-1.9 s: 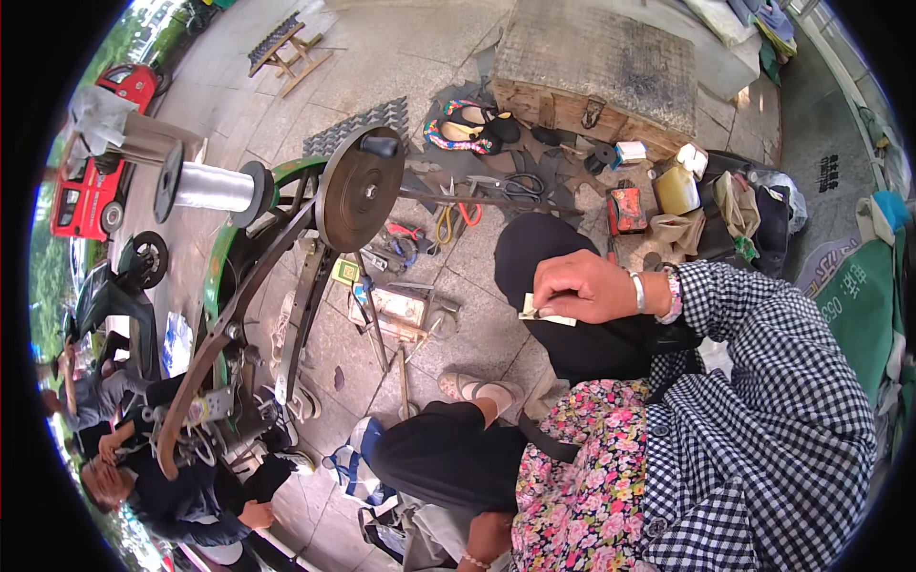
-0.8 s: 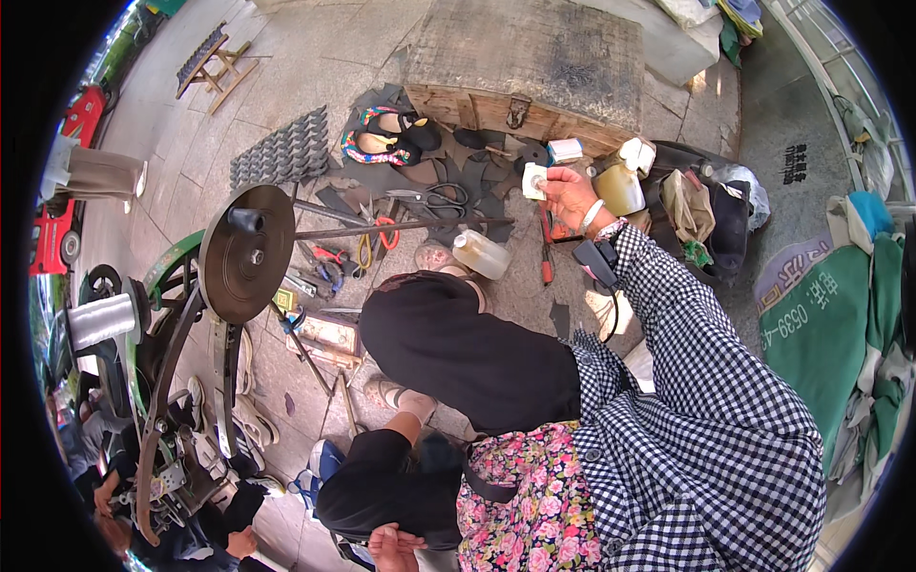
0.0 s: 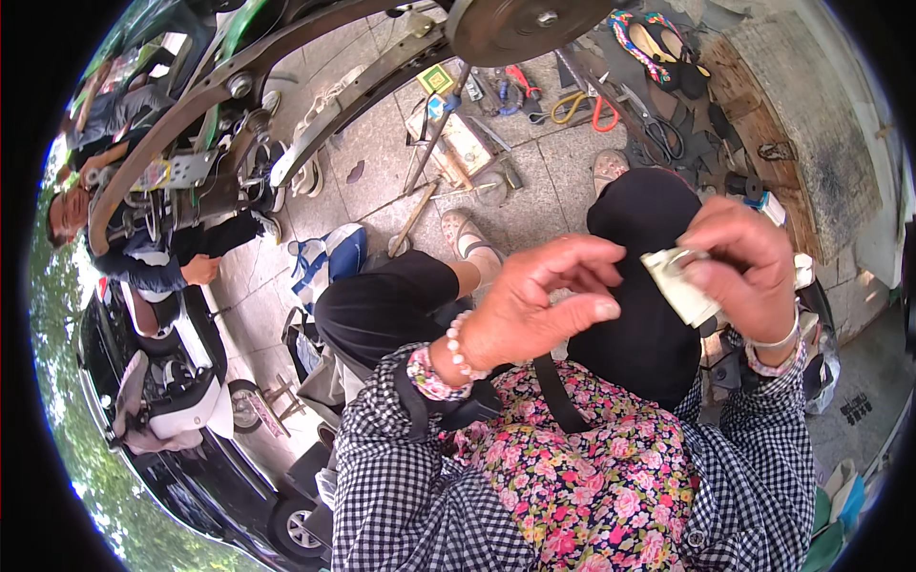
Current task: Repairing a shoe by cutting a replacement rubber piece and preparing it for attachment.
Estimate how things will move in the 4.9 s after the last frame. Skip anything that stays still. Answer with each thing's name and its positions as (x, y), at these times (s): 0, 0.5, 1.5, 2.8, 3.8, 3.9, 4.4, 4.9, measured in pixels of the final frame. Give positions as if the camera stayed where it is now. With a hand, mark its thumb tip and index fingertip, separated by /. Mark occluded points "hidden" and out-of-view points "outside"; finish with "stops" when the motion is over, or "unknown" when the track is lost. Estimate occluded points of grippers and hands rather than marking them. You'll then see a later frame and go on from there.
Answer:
folded banknote: (681, 285) (589, 285) (763, 234) (754, 183) (774, 141) (769, 140) hidden hidden
wooden chest with hinged lid: (794, 136) (794, 136) (794, 136) (794, 136) (809, 134) (809, 128) (814, 132) (812, 152)
left hand: (609, 299)/(620, 258) (512, 215)/(523, 214) (409, 252)/(417, 245) (335, 334)/(340, 327) (337, 317)/(346, 312) (340, 312)/(349, 307) (340, 322)/(350, 318) (326, 337)/(336, 333)
right hand: (706, 262)/(707, 244) (607, 271)/(597, 255) (772, 249)/(772, 232) (764, 186)/(770, 179) (779, 146)/(777, 141) (776, 146)/(776, 144) (797, 149)/(798, 150) (797, 159)/(786, 151)

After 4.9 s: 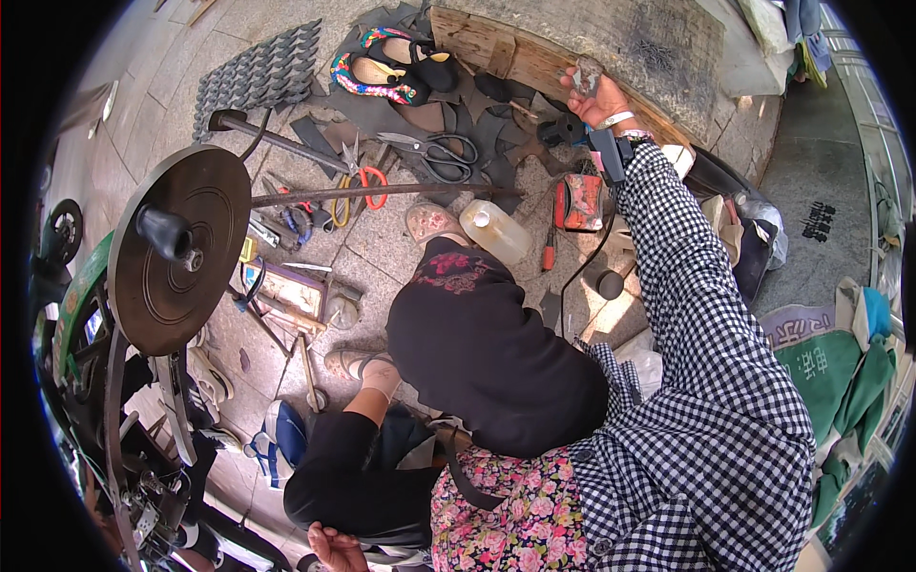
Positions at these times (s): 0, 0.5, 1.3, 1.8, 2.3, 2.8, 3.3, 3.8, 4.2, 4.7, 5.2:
wooden chest with hinged lid: (594, 46) (582, 21) stops
translucent plastic jug with white cap: (497, 232) (493, 231) (559, 190) (564, 198) stops
clear plastic jar of nails: (598, 276) hidden hidden hidden hidden hidden (591, 399) (530, 432) (550, 458) (561, 442) (511, 413)
black round jar lid: (610, 286) (610, 286) (610, 286) (610, 286) (610, 286) (619, 311) (640, 377) (565, 466) (593, 518) (618, 490) (659, 239)
left hand: (314, 534)/(318, 525) (315, 537)/(319, 528) (323, 532)/(323, 525) (316, 531)/(316, 523) (311, 534)/(310, 527) (324, 502)/(326, 495) (571, 431)/(579, 397) (546, 415)/(516, 366) (569, 465)/(559, 369) (569, 437)/(578, 385) (559, 474)/(539, 355)
right hand: (584, 63)/(567, 66) (508, 239)/(514, 227) (544, 200)/(557, 200) (551, 248)/(564, 221) (564, 300)/(569, 288) (590, 267)/(605, 244) (618, 414)/(629, 339) (556, 462)/(546, 413) (603, 491)/(562, 496) (607, 461)/(577, 460) (637, 261)/(642, 201)

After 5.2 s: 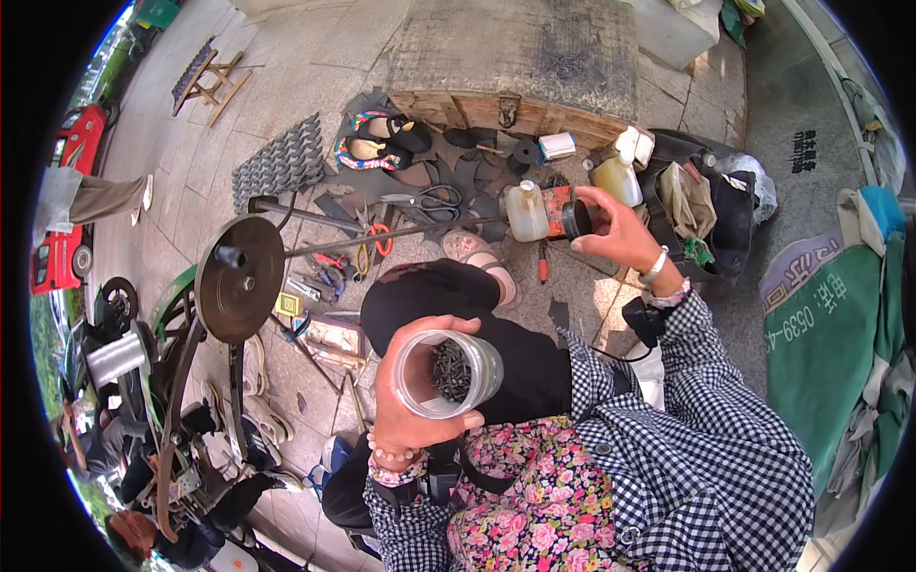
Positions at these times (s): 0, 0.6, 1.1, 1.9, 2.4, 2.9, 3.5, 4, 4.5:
clear plastic jar of nails: (448, 373) (441, 295) (449, 295) (476, 280) (473, 280) (471, 284) (472, 285) (450, 301) (450, 304)
black round jar lid: (577, 219) (495, 79) (487, 79) stops
left hand: (487, 421)/(448, 319) (488, 344)/(428, 242) (491, 338)/(439, 247) (512, 320)/(465, 232) (510, 324)/(466, 232) (506, 326)/(465, 234) (507, 326)/(469, 238) (497, 347)/(439, 250) (501, 364)/(439, 246)
right hand: (579, 246)/(575, 195) (492, 87)/(506, 62) (530, 73)/(553, 58) (540, 78)/(547, 67) (547, 79)/(556, 64) (550, 78)/(557, 63) (549, 80)/(560, 73) (540, 66)/(549, 63) (562, 75)/(568, 71)

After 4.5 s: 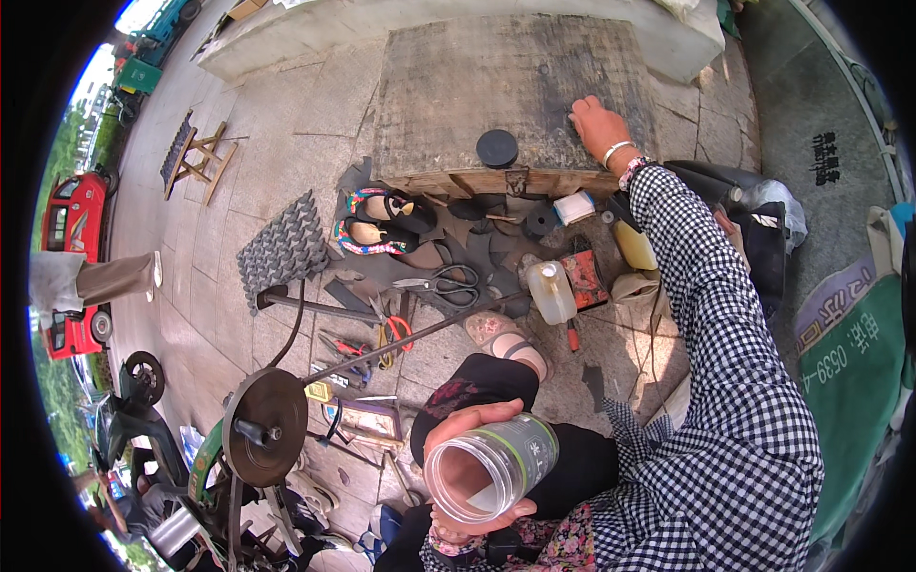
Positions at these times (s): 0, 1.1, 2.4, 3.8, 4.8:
clear plastic jar of nails: (491, 466) (501, 452) (518, 401) (543, 446) (541, 448)
handful of small black nails: hidden (596, 106) (531, 435) hidden (598, 121)
left hand: (545, 515)/(471, 402) (559, 502)/(479, 387) (548, 419)/(494, 372) (568, 464)/(524, 392) (568, 467)/(517, 393)
right hand: (575, 119)/(580, 113) (602, 85)/(589, 86) (549, 396)/(465, 401) (550, 119)/(546, 97) (594, 135)/(604, 105)

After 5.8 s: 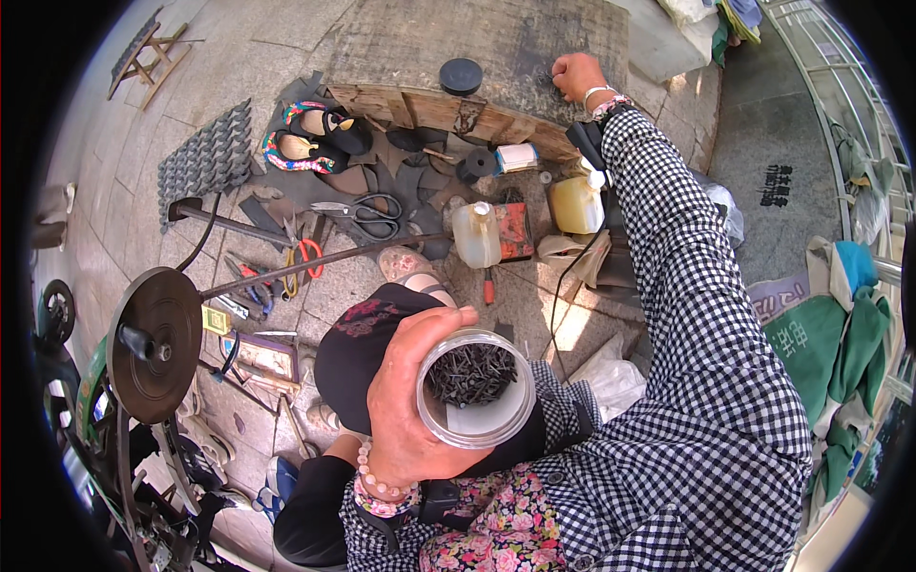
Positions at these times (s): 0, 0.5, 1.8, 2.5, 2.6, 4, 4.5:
clear plastic jar of nails: (475, 388) (478, 386) (477, 345) (484, 365) (483, 365) (510, 325) (506, 339)
handful of small black nails: (557, 77) (586, 84) (487, 354) hidden hidden hidden hidden
left hand: (505, 421)/(456, 314) (505, 418)/(460, 312) (501, 380)/(459, 295) (500, 399)/(461, 302) (501, 399)/(462, 302) (526, 356)/(488, 277) (515, 374)/(471, 288)
right hand: (553, 78)/(553, 72) (584, 67)/(585, 67) (521, 362)/(510, 344) (524, 80)/(540, 66) (524, 81)/(531, 69) (578, 78)/(579, 75) (529, 82)/(526, 84)

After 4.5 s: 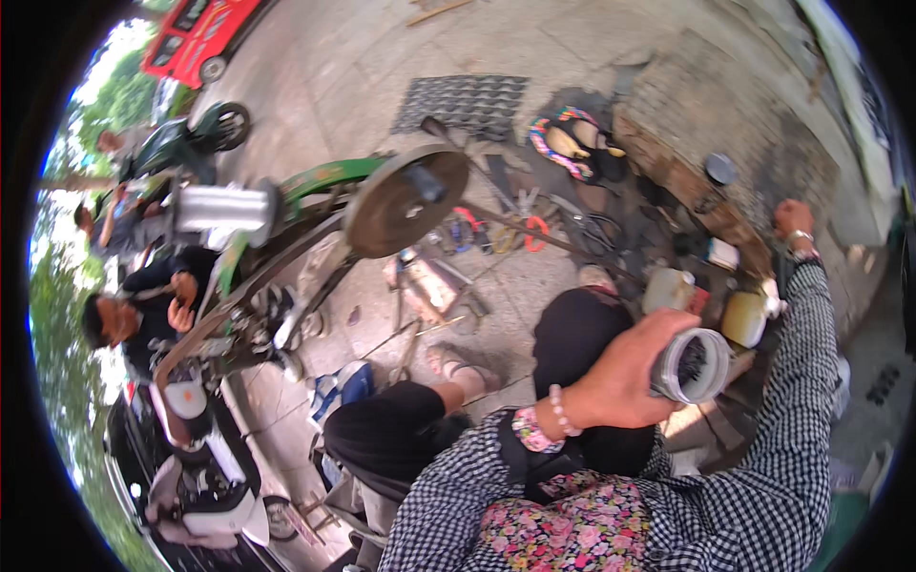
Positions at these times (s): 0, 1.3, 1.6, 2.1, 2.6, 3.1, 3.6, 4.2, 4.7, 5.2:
clear plastic jar of nails: (690, 366) (692, 335) (683, 341) (661, 350) (665, 348) (664, 361) (661, 366) (667, 373) stops
left hand: (676, 396)/(694, 318) (688, 374)/(694, 302) (682, 375)/(691, 304) (671, 383)/(682, 310) (666, 384)/(674, 310) (666, 396)/(678, 317) (659, 404)/(674, 310) (666, 405)/(683, 319) (658, 410)/(683, 317) (659, 410)/(684, 317)
right hand: (765, 200)/(762, 200) (750, 309)/(750, 296) (719, 328)/(716, 318) (691, 365)/(687, 353) (756, 265)/(768, 244) (753, 244)/(782, 232) (760, 231)/(783, 220) (781, 210)/(792, 202) (783, 204)/(784, 201) (774, 202)/(781, 203)

